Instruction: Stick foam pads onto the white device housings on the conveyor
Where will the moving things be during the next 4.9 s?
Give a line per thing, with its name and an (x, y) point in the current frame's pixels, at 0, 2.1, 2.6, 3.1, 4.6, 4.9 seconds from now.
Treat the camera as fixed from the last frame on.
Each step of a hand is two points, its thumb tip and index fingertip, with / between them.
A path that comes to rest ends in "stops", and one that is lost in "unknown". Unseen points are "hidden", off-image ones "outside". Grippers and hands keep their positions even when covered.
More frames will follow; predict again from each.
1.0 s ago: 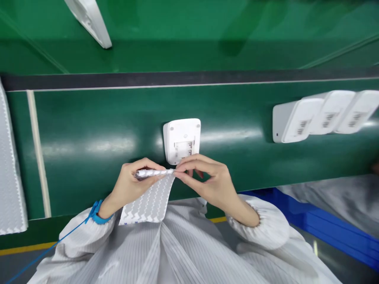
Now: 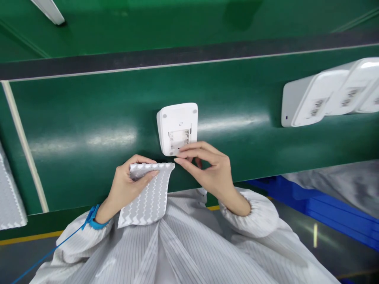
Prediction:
sheet of foam pads: (147, 195) (157, 178) (159, 187) (153, 169) (114, 197) (113, 189)
white device housing: (178, 129) outside outside stops
white device housing: (308, 100) (308, 100) (308, 100) (199, 109) (137, 140) (137, 140)
white device housing: (346, 88) (346, 88) (346, 88) (233, 98) (158, 135) (158, 135)
white device housing: (371, 93) (371, 93) (371, 93) (268, 91) (207, 125) (207, 125)
left hand: (157, 171)/(155, 165) (170, 170)/(163, 157) (179, 168)/(173, 153) (174, 142)/(160, 115) (121, 176)/(109, 135) (120, 170)/(119, 158)
right hand: (176, 159)/(177, 160) outside unknown

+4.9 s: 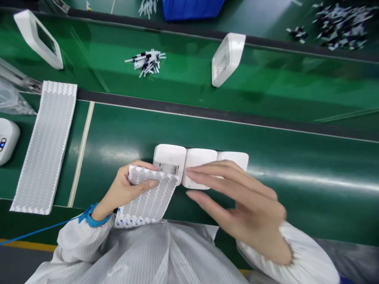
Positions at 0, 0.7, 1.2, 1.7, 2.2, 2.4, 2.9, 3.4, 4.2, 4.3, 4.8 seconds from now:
sheet of foam pads: (148, 197) (138, 190) (140, 189) (146, 188) (154, 193) (151, 196) (148, 199) (146, 207) (160, 198) (160, 194) (163, 191)
left hand: (158, 182)/(156, 172) (149, 171)/(150, 167) (153, 168)/(154, 164) (160, 169)/(163, 164) (169, 176)/(173, 172) (164, 182)/(168, 179) (160, 190)/(168, 189) (157, 198)/(165, 195) (167, 183)/(171, 178) (171, 179)/(174, 175) (173, 174)/(174, 170)
right hand: (189, 195)/(182, 185) (168, 156)/(167, 160) (164, 150)/(161, 152) (171, 169)/(168, 169) (185, 165)/(184, 164) (184, 171)/(182, 170) (181, 178)/(177, 176) (181, 177)/(176, 177) (187, 151)/(186, 153) (187, 151)/(186, 153) (189, 152)/(190, 153)

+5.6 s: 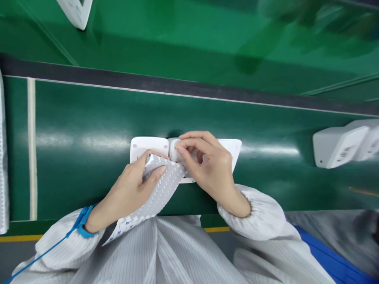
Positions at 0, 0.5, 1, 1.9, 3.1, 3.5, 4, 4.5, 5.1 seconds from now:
sheet of foam pads: (155, 192) (166, 191) (181, 191) (195, 192) (200, 199) (183, 209) (162, 218) (134, 236) (134, 230)
left hand: (164, 167)/(166, 163) (177, 167)/(179, 164) (192, 166)/(187, 166) (206, 165)/(197, 169) (215, 174)/(208, 174) (189, 188)/(187, 175) (161, 193)/(164, 188) (136, 202)/(140, 196) (133, 199)/(138, 195)
right hand: (182, 147)/(178, 149) (186, 167)/(186, 167) (209, 146)/(207, 148) (222, 146)/(219, 148) (237, 158)/(237, 161) (248, 146)/(242, 148) (220, 163)/(225, 165) (139, 197)/(136, 200) (143, 183)/(139, 185)

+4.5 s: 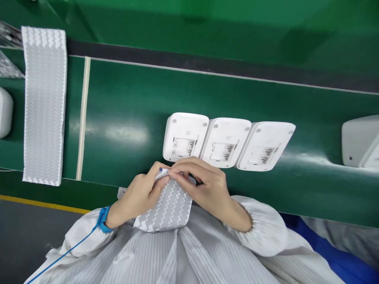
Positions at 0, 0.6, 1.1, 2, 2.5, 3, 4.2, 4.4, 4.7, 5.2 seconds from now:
sheet of foam pads: (166, 205) (163, 203) (168, 202) (166, 197) (171, 184) (176, 173) (179, 198) (181, 197) (189, 197) (189, 195)
white device housing: (185, 137) (185, 137) (185, 137) (185, 137) (194, 71) outside outside stops
left hand: (166, 177)/(170, 174) (163, 175)/(166, 173) (170, 176)/(173, 173) (163, 169)/(167, 166) unknown
right hand: (174, 170)/(172, 172) (176, 159)/(171, 161) (187, 170)/(185, 171) (200, 157)/(210, 158) unknown

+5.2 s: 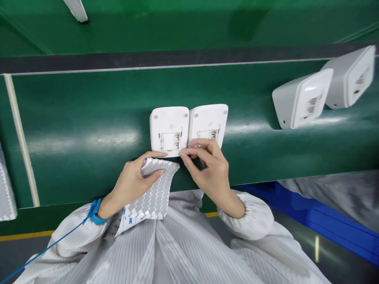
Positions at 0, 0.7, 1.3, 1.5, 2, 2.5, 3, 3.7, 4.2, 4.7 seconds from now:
sheet of foam pads: (149, 193) (145, 177) (140, 176) (138, 170) (143, 169) (162, 181) (161, 189) (173, 187) (178, 186) (173, 186)
white device housing: (169, 131) (161, 124) (157, 114) (151, 92) outside outside stops
left hand: (162, 170)/(165, 156) (159, 155)/(149, 119) (153, 155)/(139, 115) (152, 146)/(148, 114) (163, 137)/(161, 129) (181, 153)/(182, 147) (177, 161)/(180, 150) (189, 160)/(190, 155) (195, 162)/(197, 156) (191, 161)/(195, 148)
right hand: (186, 153)/(182, 154) (166, 124)/(165, 93) (167, 124)/(175, 87) (160, 123)/(156, 82) outside (191, 148)/(192, 148) (201, 148)/(198, 148) (206, 159)/(207, 160) (216, 158)/(216, 161) (221, 150)/(217, 150)

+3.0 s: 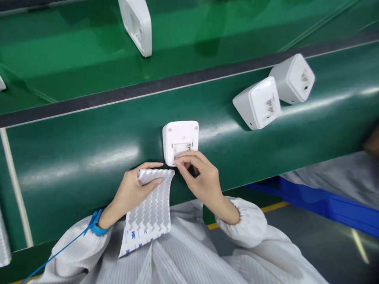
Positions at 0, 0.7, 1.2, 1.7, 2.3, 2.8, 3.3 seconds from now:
sheet of foam pads: (148, 210) (156, 206) (161, 204) (159, 205) (145, 186) (145, 167) (199, 158)
white device housing: (181, 143) (181, 143) (181, 143) (181, 143) (170, 110) outside outside
left hand: (161, 179)/(162, 167) (169, 177)/(171, 171) (176, 178)/(177, 171) (173, 177)/(176, 163) (164, 155)/(155, 131) (155, 153)/(148, 129) (239, 133)/(200, 109)
right hand: (179, 163)/(176, 164) (184, 174)/(185, 175) (193, 171)/(193, 174) (197, 163)/(193, 163) (173, 113)/(165, 87) (193, 9)/outside (338, 57)/(355, 54)

